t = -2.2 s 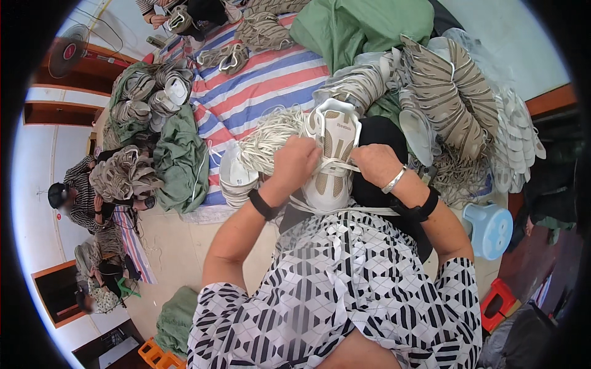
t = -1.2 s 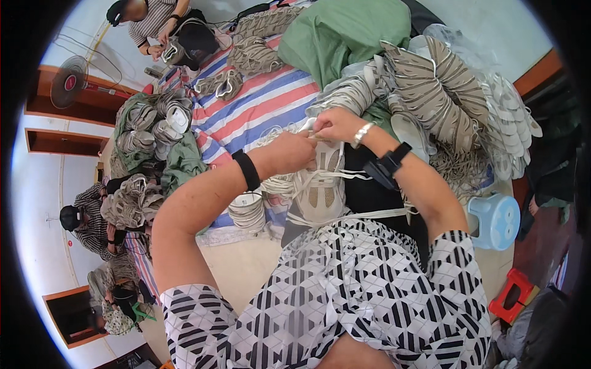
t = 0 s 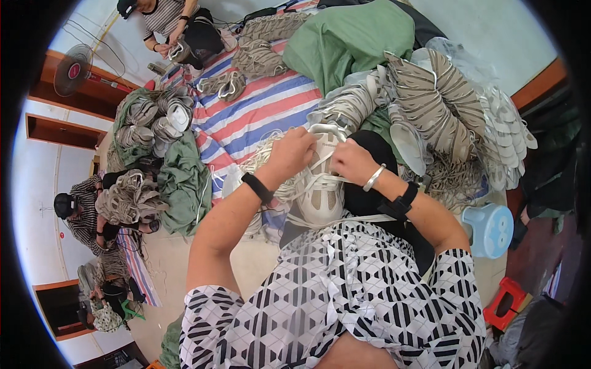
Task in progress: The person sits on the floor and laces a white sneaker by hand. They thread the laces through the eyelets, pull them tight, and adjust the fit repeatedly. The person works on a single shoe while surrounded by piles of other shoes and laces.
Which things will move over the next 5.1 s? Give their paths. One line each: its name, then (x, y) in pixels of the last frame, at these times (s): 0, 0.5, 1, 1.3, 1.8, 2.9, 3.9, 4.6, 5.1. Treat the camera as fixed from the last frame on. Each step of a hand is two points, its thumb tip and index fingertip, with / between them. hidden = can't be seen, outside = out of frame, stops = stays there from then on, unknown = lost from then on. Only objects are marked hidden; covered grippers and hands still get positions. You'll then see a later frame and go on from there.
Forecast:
white shoelace: (322, 175) (331, 175) (326, 170) (323, 175) (315, 180) (337, 166) (349, 154) (335, 171) (331, 172)
left hand: (311, 152)/(310, 146) (319, 170)/(313, 165) (321, 170)/(318, 164) (326, 162)/(323, 158) (313, 145)/(307, 132) (323, 135)/(320, 131) (340, 158)/(345, 145) (163, 166)/(166, 160) (314, 170)/(308, 161)
right hand: (333, 164)/(333, 162) (351, 142)/(342, 147) (340, 152)/(333, 162) (333, 152)/(329, 159) (330, 170)/(321, 161) (383, 121)/(375, 126) (448, 62)/(416, 55) (490, 152)/(487, 144) (353, 154)/(358, 155)

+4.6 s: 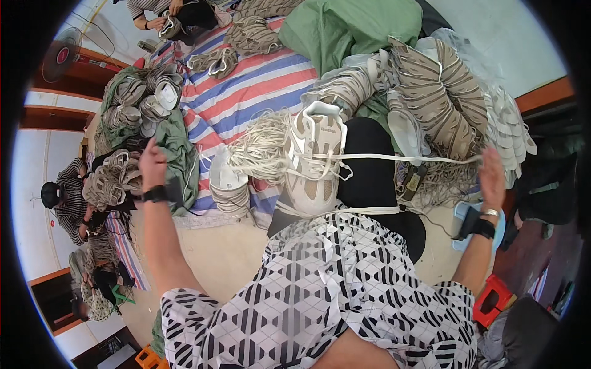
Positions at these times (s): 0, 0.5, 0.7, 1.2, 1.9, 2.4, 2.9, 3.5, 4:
white shoelace: (332, 159) (328, 159) (325, 162) (328, 156) (321, 156) (313, 158) (309, 157) (322, 162) (321, 162)
left hand: (151, 144)/(154, 137) (310, 156)/(304, 146) (300, 138)/(291, 129) (291, 139)/(289, 130) (229, 132)/(226, 134) (163, 126)/(179, 115) (128, 165)/(128, 158) (296, 154)/(299, 158) (304, 152)/(303, 163)
right hand: (495, 158)/(493, 148) (354, 142)/(358, 143) (347, 146)/(351, 147) (392, 126)/(391, 127) (356, 149)/(349, 153) (359, 183)/(358, 179) (409, 156)/(406, 152) (347, 158)/(349, 157) (349, 160)/(348, 159)

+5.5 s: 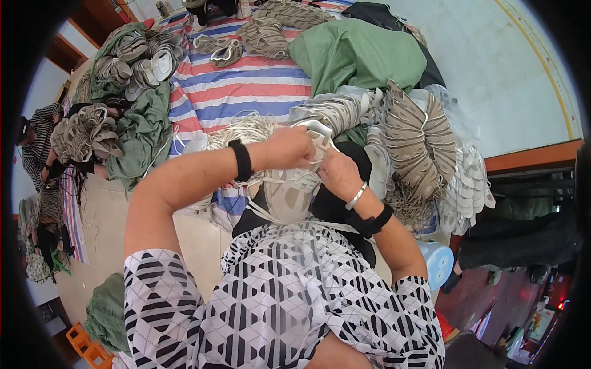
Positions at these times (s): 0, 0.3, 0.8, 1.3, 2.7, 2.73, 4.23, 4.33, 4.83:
white and beige sneaker: (297, 173) (300, 172) (296, 172) (292, 170) stops
white shoelace: (299, 173) (309, 173) (316, 176) (311, 173) (308, 174) (307, 174) (297, 174) stops
left hand: (309, 164)/(306, 161) (315, 159)/(314, 157) (298, 151)/(300, 147) (303, 157)/(306, 154) (320, 183)/(323, 178) (325, 193)/(328, 190) (296, 153)/(292, 150) (296, 153)/(292, 150) (301, 160)/(297, 151)
right hand: (324, 169)/(324, 167) (343, 146)/(343, 146) (351, 159)/(347, 158) (352, 157)/(348, 156) (321, 151)/(321, 150) (321, 150)/(322, 150) (315, 161)/(318, 162) (316, 161)/(317, 160) (315, 161)/(308, 165)

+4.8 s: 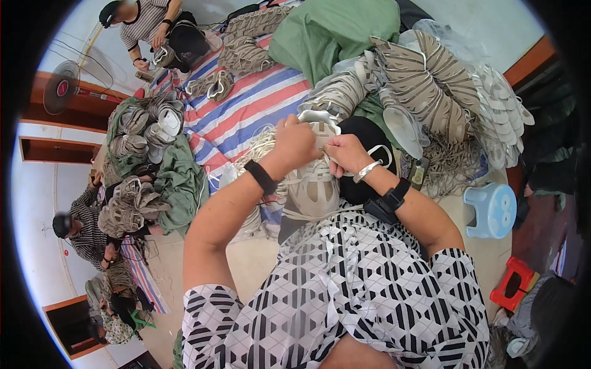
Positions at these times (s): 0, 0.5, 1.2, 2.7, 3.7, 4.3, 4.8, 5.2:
white shoelace: (317, 169) (317, 169) (317, 171) (317, 157) (326, 158) (323, 160) (324, 158) (319, 159)
left hand: (314, 154)/(306, 147) (306, 146)/(298, 148) (315, 151)/(306, 149) (180, 153)/(185, 148) (306, 156)/(300, 153) (295, 146)/(291, 150) (283, 126)/(284, 122) (235, 120)/(236, 114)
right hand: (326, 149)/(323, 155) (326, 153)/(319, 153) (330, 153)/(324, 151) (480, 140)/(478, 150) (396, 147)/(400, 149) (340, 179)/(340, 173) (358, 157)/(356, 153) (344, 167)/(344, 161)

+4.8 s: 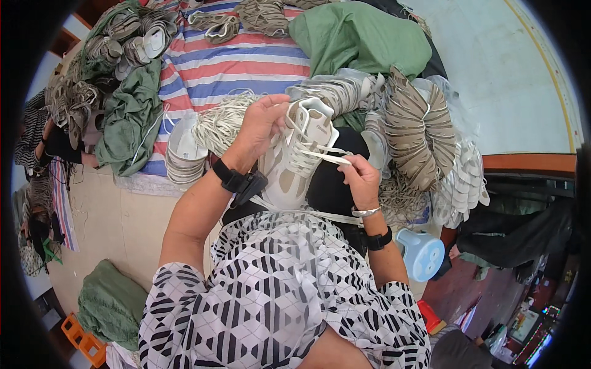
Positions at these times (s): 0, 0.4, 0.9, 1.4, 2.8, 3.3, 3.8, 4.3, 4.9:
white shoelace: (309, 153) (305, 152) (299, 147) (303, 149) (301, 152) (301, 154) (298, 154) (313, 155) (314, 158)
left hand: (287, 103)/(288, 99) (241, 71)/(243, 65) (211, 100)/(214, 98) (267, 122)/(271, 121) (287, 137)/(276, 145) (291, 138)/(279, 139) (280, 139)/(292, 129) (294, 137)/(310, 132) (311, 151)/(310, 146)
right hand: (341, 167)/(340, 162) (324, 171)/(327, 165) (345, 176)/(343, 181) (356, 144)/(356, 136) (328, 155)/(326, 156) (328, 156)/(327, 152) (324, 148)/(324, 146) (350, 123)/(346, 124) (350, 135)/(350, 137)

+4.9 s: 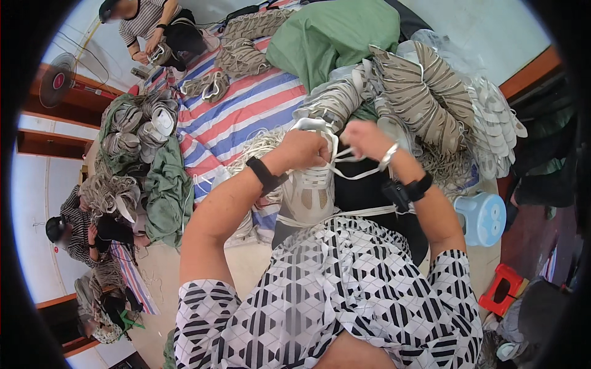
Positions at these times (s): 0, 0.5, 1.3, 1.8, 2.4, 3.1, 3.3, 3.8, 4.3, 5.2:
white shoelace: (326, 170) (335, 158) (305, 171) (320, 163) (341, 157) (318, 159) (315, 159) (313, 165) (312, 164) (313, 169)
left hand: (322, 165)/(319, 160) (316, 145)/(317, 142) (296, 158)/(295, 142) (313, 159)/(305, 156) (344, 144)/(344, 143) (170, 148)/(173, 147) (176, 158)/(176, 156) (288, 161)/(290, 165) (289, 158)/(293, 165) (295, 160)/(298, 150)
right hand: (347, 135)/(350, 136) (466, 108)/(460, 104) (309, 155)/(306, 151) (363, 139)/(364, 150) unknown

